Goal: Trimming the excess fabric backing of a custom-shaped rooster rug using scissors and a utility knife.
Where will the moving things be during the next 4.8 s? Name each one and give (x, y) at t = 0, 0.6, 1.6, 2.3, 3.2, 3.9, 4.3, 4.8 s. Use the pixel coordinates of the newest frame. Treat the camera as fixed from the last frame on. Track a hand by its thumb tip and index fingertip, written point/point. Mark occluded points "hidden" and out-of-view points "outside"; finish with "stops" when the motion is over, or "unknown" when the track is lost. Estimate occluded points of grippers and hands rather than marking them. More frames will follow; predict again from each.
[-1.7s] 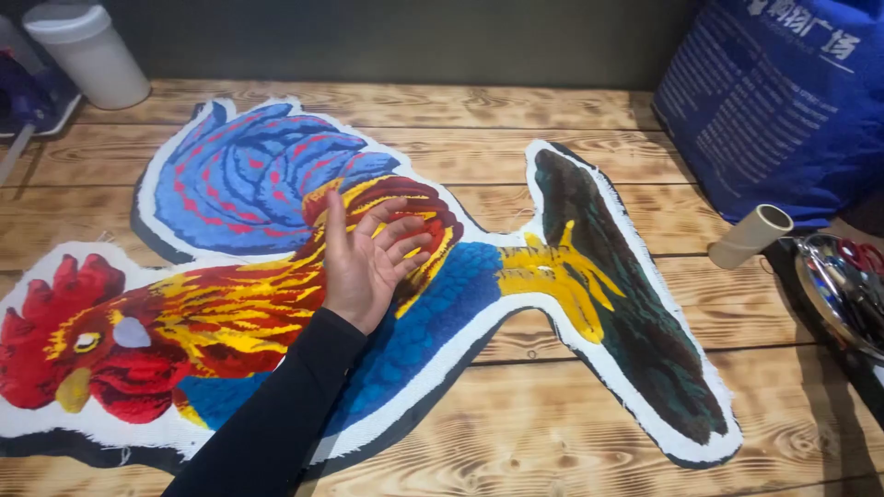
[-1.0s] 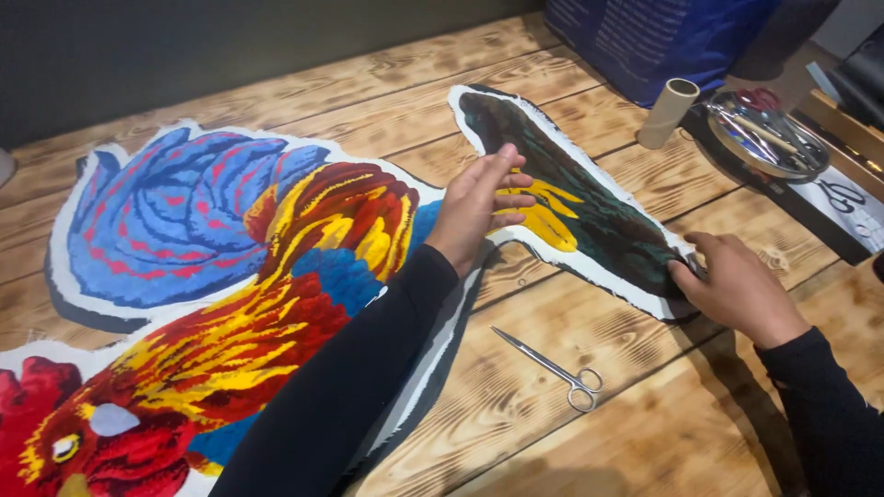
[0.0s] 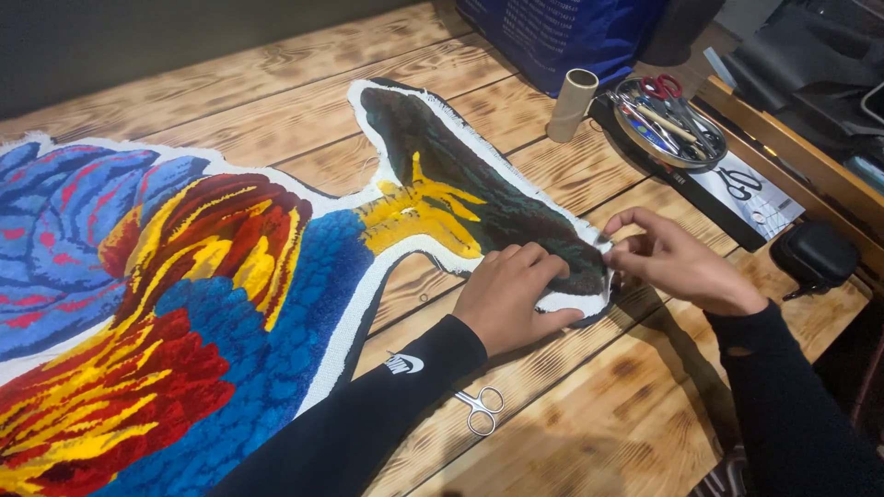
rooster rug with black backing: (210, 301) (211, 310) (208, 309) (205, 307) (205, 318) (218, 304) (212, 309) (212, 309)
small silver scissors: (472, 403) (472, 403) (472, 403) (472, 403) (472, 403) (472, 403) (472, 403) (443, 360)
left hand: (578, 318)/(564, 279) (576, 216)/(562, 227) (529, 197)/(516, 210) (514, 185)/(501, 196) (553, 256)/(573, 202) (480, 279)/(499, 215) (406, 289)/(400, 250) (360, 275)/(356, 241)
right hand: (608, 264)/(603, 245) (592, 205)/(602, 174) (573, 219)/(596, 143) (568, 206)/(601, 150) (611, 198)/(629, 143) (639, 247)/(646, 218) (504, 392)/(504, 356) (471, 374)/(474, 361)

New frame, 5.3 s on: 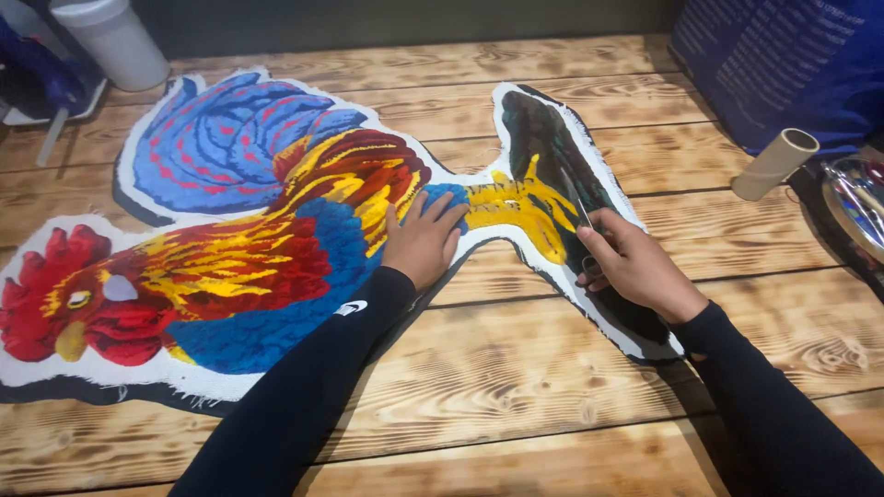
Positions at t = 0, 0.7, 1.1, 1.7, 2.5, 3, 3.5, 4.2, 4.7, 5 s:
rooster rug with black backing: (329, 221) (345, 221) (346, 221) (328, 220) (349, 229) (361, 230) (374, 230) (364, 234) (372, 237) (374, 235)
small silver scissors: (586, 221) (667, 245) (671, 259) (610, 264) (653, 299) (644, 311) (702, 290) (774, 383) (776, 402) (791, 402)
left hand: (458, 235)/(463, 208) (554, 286)/(548, 281) (558, 281)/(550, 274) (547, 267)/(531, 270) (598, 326)/(594, 325) (623, 315)/(611, 308) (639, 294)/(651, 305) (657, 309)/(651, 296) (666, 290)/(669, 288) (670, 295)/(669, 290)
right hand: (582, 234)/(579, 235) (692, 253)/(657, 271) (663, 298)/(651, 289) (623, 313)/(647, 272) (669, 346)/(677, 345) (653, 341)/(670, 319) (689, 315)/(697, 301) (809, 444)/(780, 425) (830, 479)/(817, 467) (837, 466)/(829, 461)

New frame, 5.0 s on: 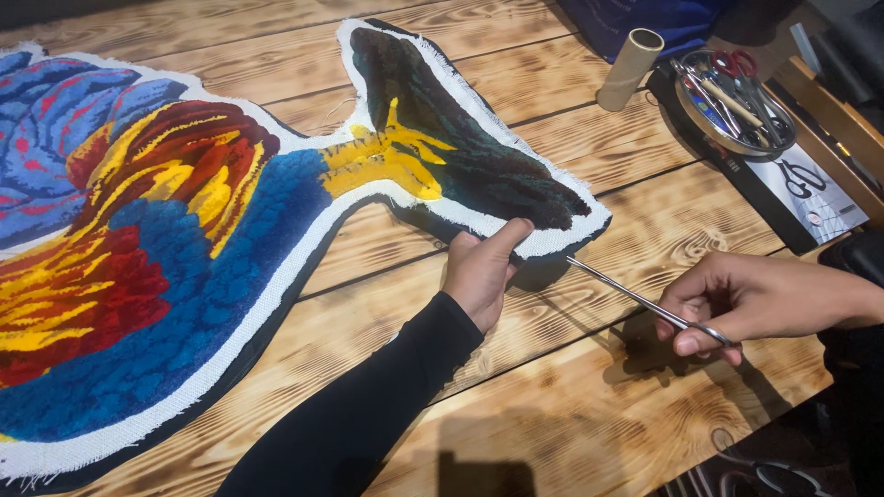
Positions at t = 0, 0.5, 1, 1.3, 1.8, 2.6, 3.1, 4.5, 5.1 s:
rooster rug with black backing: (157, 224) (157, 223) (156, 229) (157, 228) (155, 230) (134, 219) (128, 231) (141, 218) (121, 222)
small silver scissors: (642, 302) (648, 299) (642, 290) (639, 292) (666, 262) (622, 116) (525, 118) (347, 190) (385, 227)
left hand: (525, 224)/(527, 219) (540, 243)/(534, 225) (545, 239)/(544, 221) (548, 240)/(550, 227) (548, 241)/(548, 224) (414, 203)/(419, 206) (407, 202)/(425, 152) (250, 221)/(260, 213) (342, 340)/(296, 258)
right hand: (677, 351)/(676, 347) (688, 347)/(700, 347) (667, 338)/(674, 333) (662, 340)/(678, 339) (682, 315)/(670, 315) (543, 157)/(552, 150) (463, 173)/(477, 161) (324, 236)/(330, 244) (390, 278)/(410, 279)

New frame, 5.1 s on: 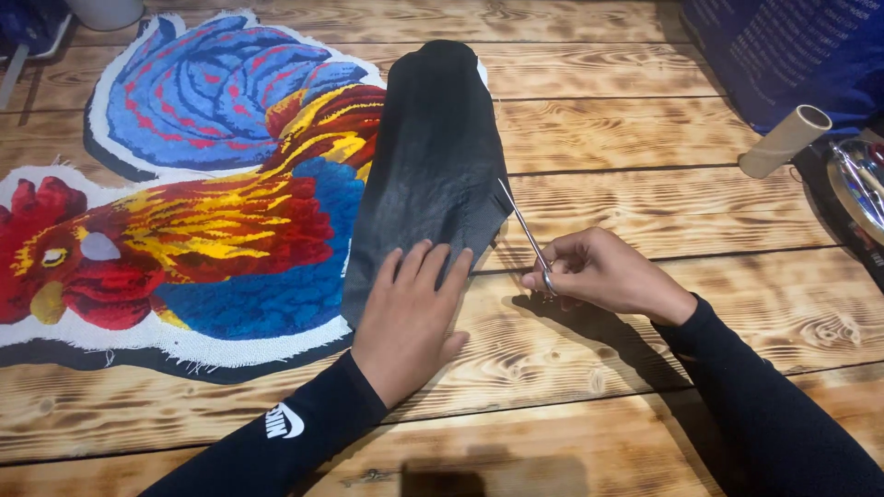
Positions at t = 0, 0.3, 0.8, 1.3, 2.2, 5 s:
rooster rug with black backing: (329, 182) (324, 183) (325, 182) (323, 177) (330, 187) (369, 61)
small silver scissors: (528, 235) (525, 240) (524, 230) (536, 217) (693, 95) hidden
left hand: (475, 328)/(458, 244) (426, 291)/(436, 247) (438, 314)/(439, 279) (395, 199)/(366, 188) (513, 182)/(528, 147) unknown
right hand: (526, 282)/(537, 288) (532, 303)/(537, 301) (533, 279)/(537, 284) (530, 251)/(527, 261) (674, 138)/(645, 163) outside

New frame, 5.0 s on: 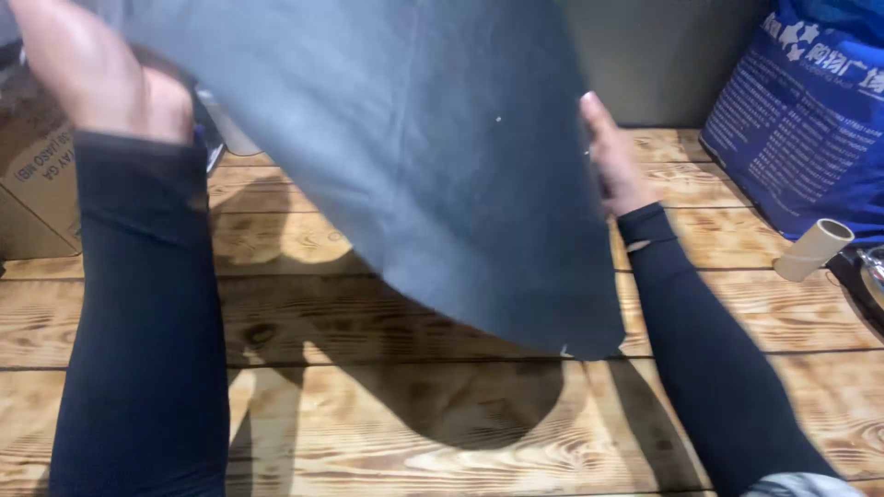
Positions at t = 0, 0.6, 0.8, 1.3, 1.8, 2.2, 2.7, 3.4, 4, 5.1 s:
rooster rug with black backing: (442, 152) (447, 281) (439, 277) (440, 271) (463, 271) (478, 259) (487, 250) (492, 243) stops
small silver scissors: hidden hidden hidden hidden hidden hidden (764, 308) (663, 344) (648, 337) (641, 331)
right hand: (593, 96)/(555, 103) (534, 217)/(571, 190) (559, 189)/(579, 159) (710, 303)/(719, 296) (704, 307)/(686, 279) (706, 327)/(722, 308) (772, 332)/(780, 326) (695, 339)/(685, 374) (678, 376)/(682, 376) (706, 376)/(729, 341)

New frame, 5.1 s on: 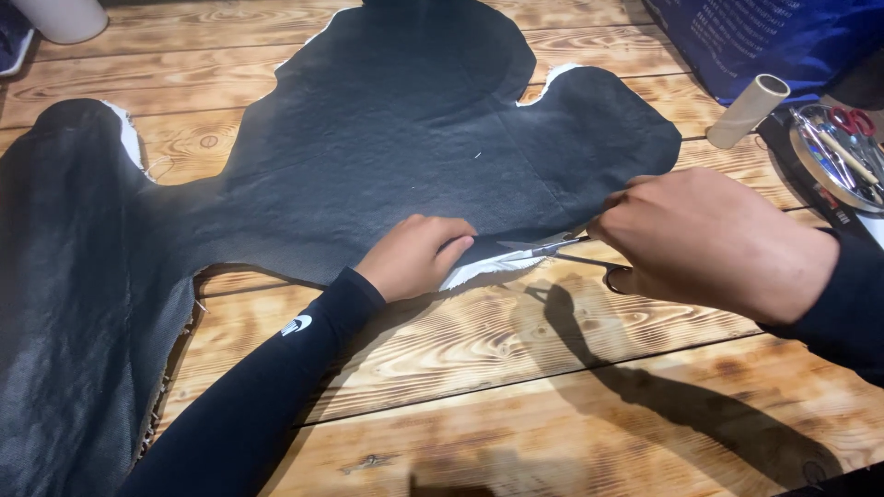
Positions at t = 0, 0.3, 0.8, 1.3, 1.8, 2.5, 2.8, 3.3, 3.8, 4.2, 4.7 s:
small silver scissors: (559, 250) (538, 269) (535, 268) (537, 289) (474, 313) (470, 314) (469, 307) (468, 304) (466, 305) (472, 274) (479, 308)
left hand: (473, 242)/(476, 246) (465, 230)/(468, 231) (464, 222)/(464, 231) (463, 212)/(461, 223) (463, 209)/(464, 214) (463, 209)/(462, 216) (464, 210)/(462, 217) (464, 214)/(462, 224) (460, 217)/(461, 229) (452, 242)/(469, 230) (458, 298)/(463, 246)
right hand: (622, 291)/(647, 251) (600, 309)/(620, 271) (591, 284)/(602, 270) (602, 312)/(602, 271) (516, 337)/(482, 262) (513, 343)/(488, 280) (510, 339)/(503, 287) (506, 336)/(494, 272) (496, 306)/(489, 276) (501, 269)/(496, 248) (503, 294)/(497, 276)

